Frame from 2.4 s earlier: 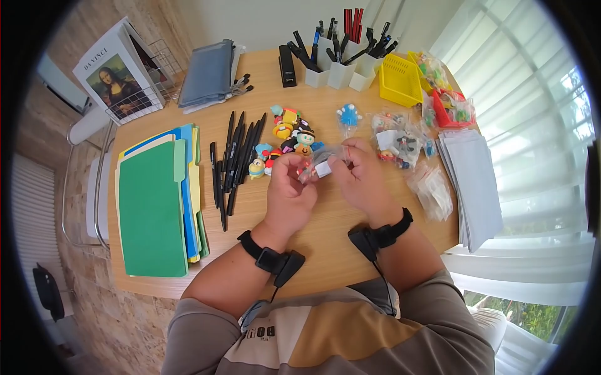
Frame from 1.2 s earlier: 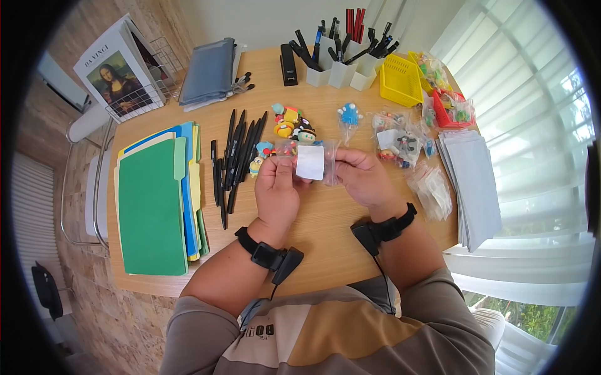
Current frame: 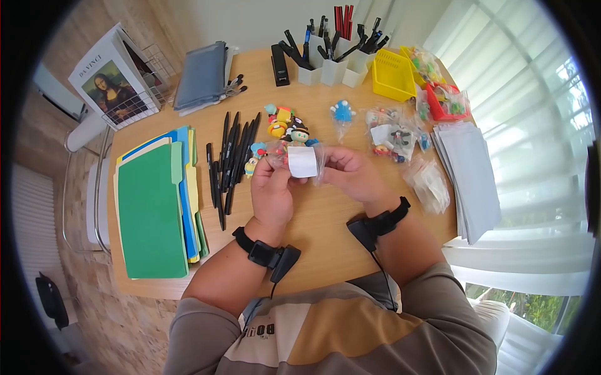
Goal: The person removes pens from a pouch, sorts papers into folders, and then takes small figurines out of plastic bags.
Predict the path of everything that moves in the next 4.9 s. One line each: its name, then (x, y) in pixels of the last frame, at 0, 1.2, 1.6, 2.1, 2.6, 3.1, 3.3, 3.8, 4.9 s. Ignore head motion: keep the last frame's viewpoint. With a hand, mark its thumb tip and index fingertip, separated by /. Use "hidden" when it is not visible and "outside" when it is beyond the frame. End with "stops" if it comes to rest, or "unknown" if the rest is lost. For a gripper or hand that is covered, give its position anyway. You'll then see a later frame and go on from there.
clear plastic bag with white label: (300, 161) (300, 158) (302, 161) (305, 165) (306, 167) (306, 173) (303, 172) (304, 166) (330, 206)
black-haired figurine in red outfit: (284, 157) (292, 157) (306, 154) (318, 156) (319, 158) (321, 174) (319, 173) (337, 151) (331, 151)
left hand: (284, 164)/(289, 154) (293, 164)/(297, 153) (295, 171)/(299, 165) (299, 177)/(291, 187) (298, 179)/(293, 187) (294, 175)/(300, 165) (289, 177)/(296, 160) (286, 176)/(294, 159) (310, 196)/(310, 197)
right hand: (318, 171)/(308, 158) (323, 165)/(318, 149) (324, 158)/(316, 147) (329, 159)/(321, 146) (330, 158)/(324, 150) (338, 149)/(334, 147) (335, 154)/(333, 148) (334, 162)/(336, 143) (338, 154)/(334, 137)

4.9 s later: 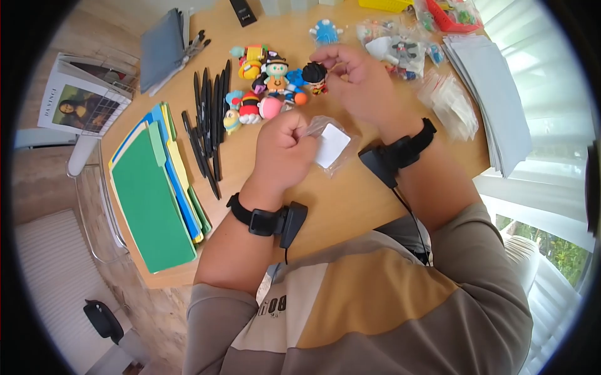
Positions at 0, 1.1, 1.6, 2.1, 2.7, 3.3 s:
black-haired figurine in red outfit: (316, 78) (299, 90) (305, 87) (310, 85) (313, 96) (312, 80)
left hand: (303, 138)/(302, 139) (317, 140)/(302, 142) stops
right hand: (326, 79)/(316, 60) (322, 92)/(318, 84) (325, 90)/(324, 84) (323, 90)/(320, 80) (324, 94)/(315, 82) (323, 92)/(322, 83)

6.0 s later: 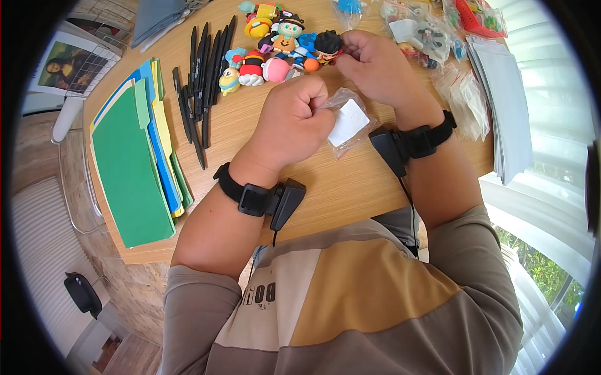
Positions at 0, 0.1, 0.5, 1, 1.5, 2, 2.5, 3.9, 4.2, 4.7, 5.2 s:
clear plastic bag with white label: hidden hidden (346, 122) (347, 123) (347, 116) (321, 64) (343, 51) (460, 96) (459, 102) (466, 106) (466, 106)
black-haired figurine in red outfit: (328, 47) (328, 47) (327, 39) (330, 33) (249, 55) stops
right hand: (339, 58)/(338, 51) (339, 58)/(338, 52) (342, 46)/(339, 49) (344, 38)/(341, 47) (328, 51)/(319, 45) (345, 61)/(334, 33) (366, 23)/(362, 11) (480, 95)/(478, 83) (473, 93)/(470, 85) (447, 72)/(454, 45) (438, 50)/(441, 50)

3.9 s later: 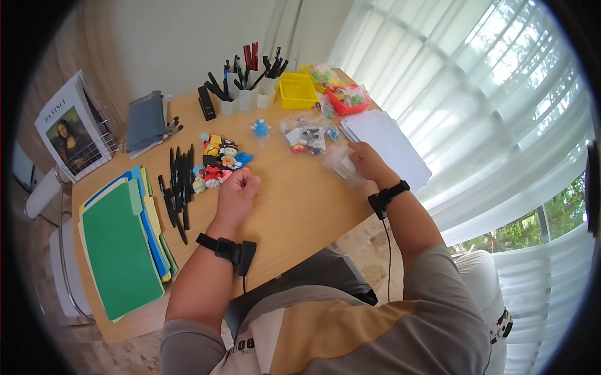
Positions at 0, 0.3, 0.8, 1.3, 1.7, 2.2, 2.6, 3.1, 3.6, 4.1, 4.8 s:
clear plastic bag with white label: (314, 137) (314, 137) (314, 137) (305, 134) (245, 154) (236, 163) (237, 163) (244, 159) (251, 155) (247, 161) (258, 165)
gray and white cartoon animal figurine: (313, 135) (313, 135) (313, 135) (305, 133) (246, 153) (236, 165) (236, 167) (244, 162) (251, 158) (255, 153) (263, 152)
left hand: (257, 177)/(253, 186) (258, 180)/(254, 186) (259, 181)/(254, 185) (260, 182)/(255, 187) (253, 173)/(250, 174) (244, 173)/(241, 162) (237, 174)/(233, 162) (231, 166)/(237, 157) (243, 170)/(245, 161) (232, 175)/(232, 171) (243, 173)/(243, 177)
right hand: (352, 152)/(350, 146) (346, 154)/(344, 150) (319, 149)/(321, 131) (310, 139)/(313, 138) (261, 141)/(260, 144) (257, 158)/(255, 153) (254, 155)/(248, 153) (255, 149)/(252, 152) (263, 140)/(261, 141) (269, 136)/(266, 136) (269, 136)/(265, 135)

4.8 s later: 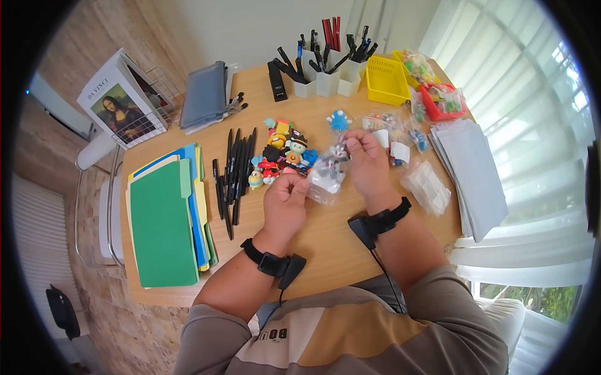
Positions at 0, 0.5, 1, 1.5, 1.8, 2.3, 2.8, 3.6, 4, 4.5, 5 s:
clear plastic bag with white label: (325, 180) (345, 206) (339, 201) (330, 205) (336, 227) (320, 220) stops
gray and white cartoon animal figurine: (335, 157) (324, 167) (330, 173) stops
clear zip bag without label: (339, 125) (339, 125) (337, 128) (341, 157) (335, 177) (316, 179) (325, 171) (317, 161) (315, 168) (312, 166) (346, 143)
blue and white figurine: (339, 122) (339, 122) (339, 122) (337, 161) (333, 184) (319, 191) (326, 186) (314, 171) (311, 170) (310, 162) (334, 150)
left hand: (307, 180)/(306, 185) (329, 216)/(333, 214) (315, 205)/(322, 203) (310, 198)/(313, 198) (338, 210)/(328, 206) (323, 196)/(330, 185) (331, 203)/(329, 201) (301, 176)/(309, 189) (286, 174)/(302, 179) (305, 178)/(305, 173) (316, 186)/(312, 178)
right hand: (346, 141)/(341, 138) (338, 149)/(333, 146) (337, 155)/(338, 149) (356, 139)/(357, 134) (347, 147)/(350, 145) (332, 159)/(329, 143) (338, 147)/(330, 148) (327, 155)/(326, 142) (323, 166)/(333, 140) (317, 179)/(320, 163) (344, 147)/(343, 147)

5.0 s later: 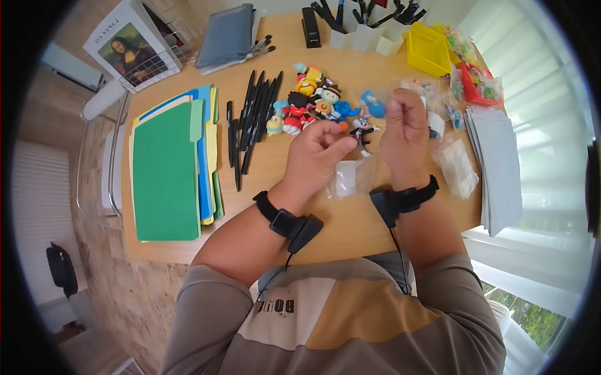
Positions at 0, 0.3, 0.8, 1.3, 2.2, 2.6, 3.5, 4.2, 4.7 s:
clear plastic bag with white label: (349, 177) (349, 177) (349, 177) (360, 193) (361, 165) (346, 145) (353, 142) (353, 141) (479, 171)
clear zip bag without label: (385, 101) (399, 99) (400, 98) (395, 101) (395, 103) (345, 139) (348, 143) (341, 139) (468, 164)
left hand: (349, 141)/(344, 132) (358, 150)/(348, 137) (363, 184)/(361, 162) (364, 186)/(360, 165) (351, 164)/(346, 164) (330, 130)/(334, 125) (321, 121)/(332, 116) (315, 121)/(327, 114) (328, 125)/(339, 134)
right hand: (387, 103)/(386, 102) (410, 96)/(410, 93) (422, 98)/(422, 92) (397, 96)/(396, 93) (408, 100)/(407, 94) (362, 148)/(363, 147) (360, 122)/(368, 102) (349, 126)/(343, 123) (482, 144)/(474, 136)

